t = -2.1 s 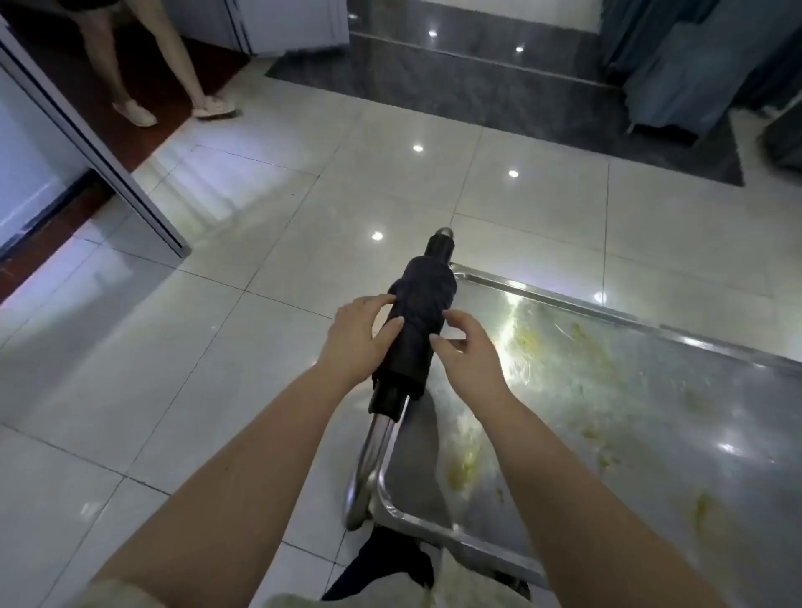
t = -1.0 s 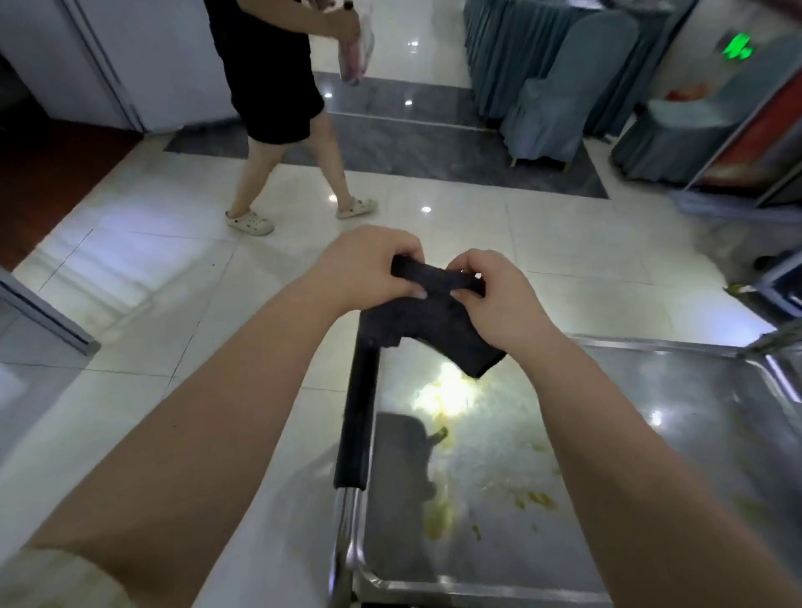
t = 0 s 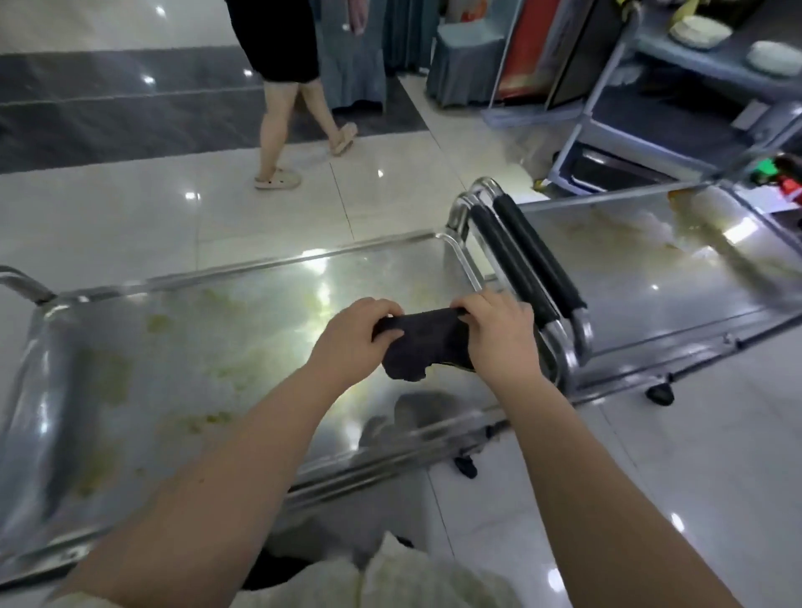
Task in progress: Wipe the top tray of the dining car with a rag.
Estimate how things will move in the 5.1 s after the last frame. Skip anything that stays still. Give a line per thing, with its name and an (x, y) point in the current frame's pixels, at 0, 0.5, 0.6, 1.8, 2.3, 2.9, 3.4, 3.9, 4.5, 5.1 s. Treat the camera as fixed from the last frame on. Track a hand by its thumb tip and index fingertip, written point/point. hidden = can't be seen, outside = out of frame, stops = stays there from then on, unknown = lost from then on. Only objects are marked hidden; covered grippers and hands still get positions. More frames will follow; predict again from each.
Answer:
dark gray rag with yellow underside: (426, 341) (451, 374) (454, 370) (419, 290) (406, 325) (431, 399) (375, 277) (402, 353) (418, 264) (385, 289)
left hand: (395, 332)/(403, 324) (406, 356)/(408, 333) (398, 359)/(393, 333) (346, 328)/(339, 307) (341, 329)/(338, 306) (341, 326)/(338, 303) (338, 328)/(331, 308) (337, 327)/(334, 306) (338, 309)/(329, 288) (324, 317)/(315, 296)
right hand: (475, 319)/(456, 311) (477, 337)/(471, 317) (455, 362)/(455, 336) (388, 287)/(396, 265) (376, 330)/(376, 301) (403, 418)/(397, 382) (343, 277)/(350, 254) (372, 365)/(366, 337) (388, 262)/(395, 241) (359, 294)/(359, 270)

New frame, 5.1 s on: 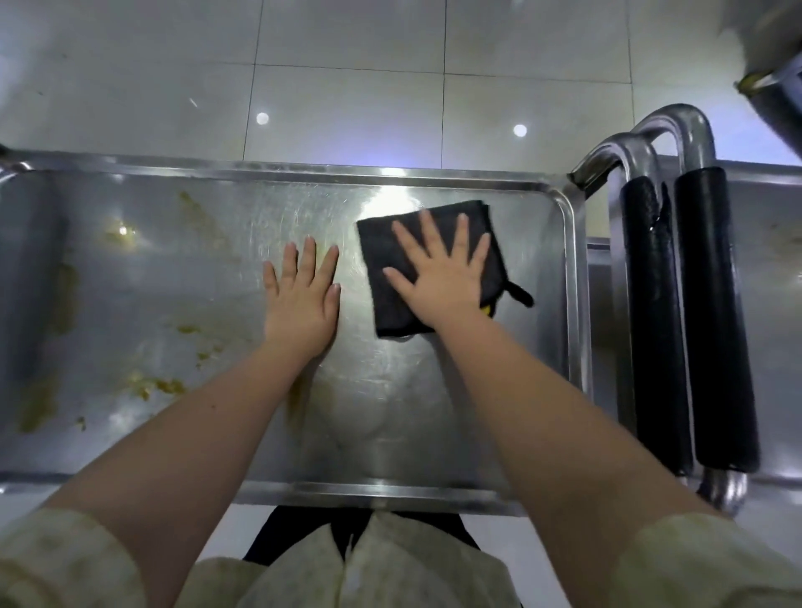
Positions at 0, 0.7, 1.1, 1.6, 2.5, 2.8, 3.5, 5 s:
dark gray rag with yellow underside: (430, 267) (422, 321) (478, 337) (532, 378) (518, 436) (329, 446) (360, 446) (254, 402)
left hand: (332, 284)/(328, 247) (325, 298)/(327, 260) (310, 324)/(314, 285) (307, 323)/(313, 285) (308, 324)/(312, 285) (308, 325)/(314, 286) (305, 324)/(314, 286) (177, 268)/(181, 228)
right hand: (388, 268)/(401, 224) (376, 322)/(396, 273) (430, 322)/(463, 282) (489, 359)/(525, 322) (474, 413)/(512, 374) (284, 472)/(288, 413) (314, 449)/(339, 395) (214, 396)/(249, 351)

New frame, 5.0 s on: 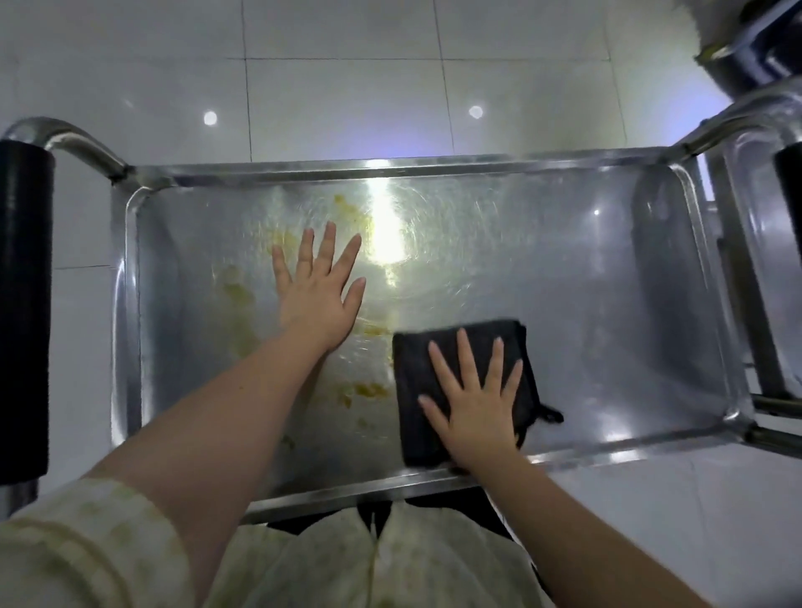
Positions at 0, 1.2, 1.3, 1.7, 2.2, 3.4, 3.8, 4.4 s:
dark gray rag with yellow underside: (464, 392) (394, 316) (384, 248) (387, 385) (364, 236) (501, 216) (352, 270) (436, 281)
left hand: (359, 274)/(350, 234) (275, 279)/(263, 244) (279, 284)/(267, 246) stops
right hand: (421, 393)/(437, 346) (355, 323)/(357, 276) (339, 245)/(349, 203) (347, 405)/(348, 352) (321, 236)/(330, 194) (467, 208)/(483, 175) (308, 279)/(313, 234) (397, 276)/(413, 235)

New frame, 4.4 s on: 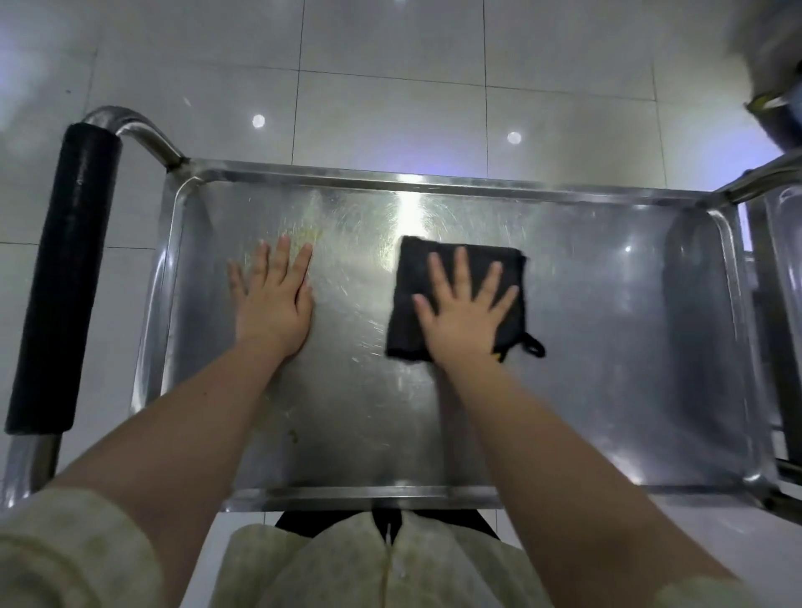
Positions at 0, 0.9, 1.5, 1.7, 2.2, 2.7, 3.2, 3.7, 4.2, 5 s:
dark gray rag with yellow underside: (456, 300) (429, 346) (568, 376) (465, 376) (537, 418) (403, 448) (547, 451) (341, 466) (236, 453) (268, 360)
left hand: (304, 282)/(301, 244) (301, 282)/(300, 244) (285, 324)/(285, 285) (281, 324)/(285, 285) (280, 324)/(284, 286) (258, 376)/(260, 335) (227, 441)/(227, 396) (228, 432)/(232, 386) (256, 440)/(256, 392) (306, 361)/(299, 313)
right hand: (419, 291)/(438, 253) (388, 338)/(408, 297) (536, 358)/(567, 330) (426, 363)/(455, 325) (505, 402)/(532, 367) (356, 448)/(376, 397) (509, 439)/(533, 399) (294, 461)/(320, 412) (300, 422)/(310, 379) (395, 295)/(408, 258)

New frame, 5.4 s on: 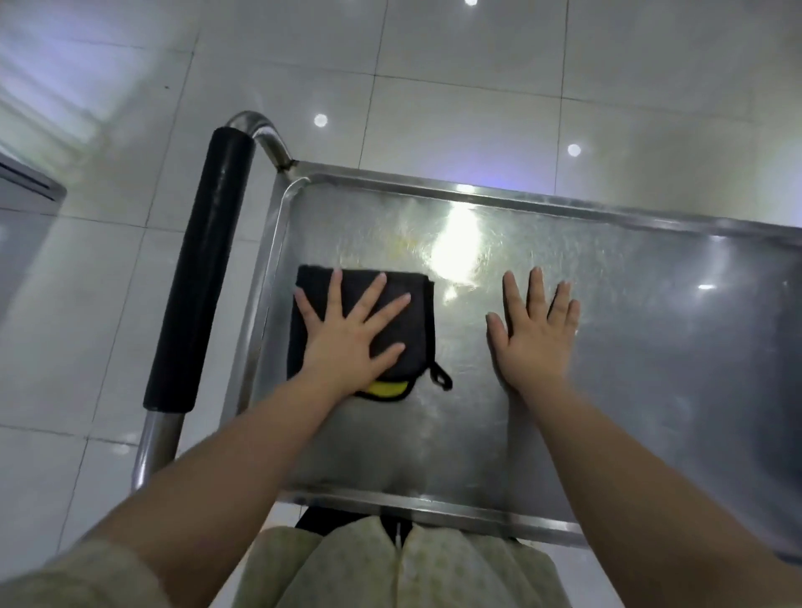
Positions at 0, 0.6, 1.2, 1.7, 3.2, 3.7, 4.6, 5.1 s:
dark gray rag with yellow underside: (363, 330) (416, 370) (442, 265) (436, 398) (351, 268) (453, 359) (491, 433) (381, 445)
left hand: (400, 343)/(399, 292) (451, 399)/(466, 349) (482, 275)/(481, 232) (474, 433)/(488, 377) (391, 269)/(376, 224) (500, 376)/(496, 326) (537, 465)/(538, 408) (423, 446)/(405, 396)
right hand: (495, 313)/(513, 277) (497, 310)/(515, 272) (508, 307)/(518, 273) (514, 304)/(515, 274) (525, 310)/(532, 270) (530, 307)/(530, 267) (568, 393)/(569, 350) (566, 389)/(582, 351)

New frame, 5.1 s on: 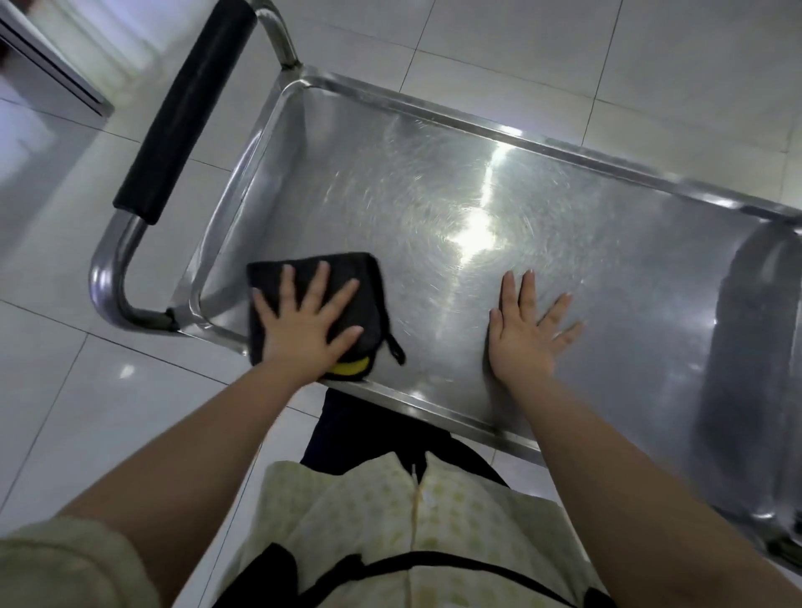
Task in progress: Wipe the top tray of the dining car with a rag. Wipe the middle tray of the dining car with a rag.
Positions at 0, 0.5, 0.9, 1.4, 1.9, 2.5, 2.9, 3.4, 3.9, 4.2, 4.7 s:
dark gray rag with yellow underside: (317, 315) (324, 323) (298, 313) (395, 346) (374, 375) (398, 479) (454, 561) (489, 536) (555, 439) (555, 399) (606, 410)
left hand: (356, 326)/(348, 278) (356, 343)/(358, 291) (337, 322)/(323, 274) (367, 302)/(359, 274) (341, 335)/(339, 320) (345, 447)/(376, 430) (422, 533)/(424, 519) (460, 503)/(463, 493) (530, 428)/(513, 421) (510, 361)/(523, 340) (504, 338)/(514, 314)
right hand: (500, 307)/(520, 272) (498, 307)/(514, 273) (498, 308)/(514, 272) (439, 320)/(442, 305) (437, 379)/(431, 364) (471, 526)/(474, 491) outside/(515, 598) (536, 584)/(532, 555) (592, 431)/(597, 412) (545, 388)/(567, 373) (582, 384)/(614, 376)

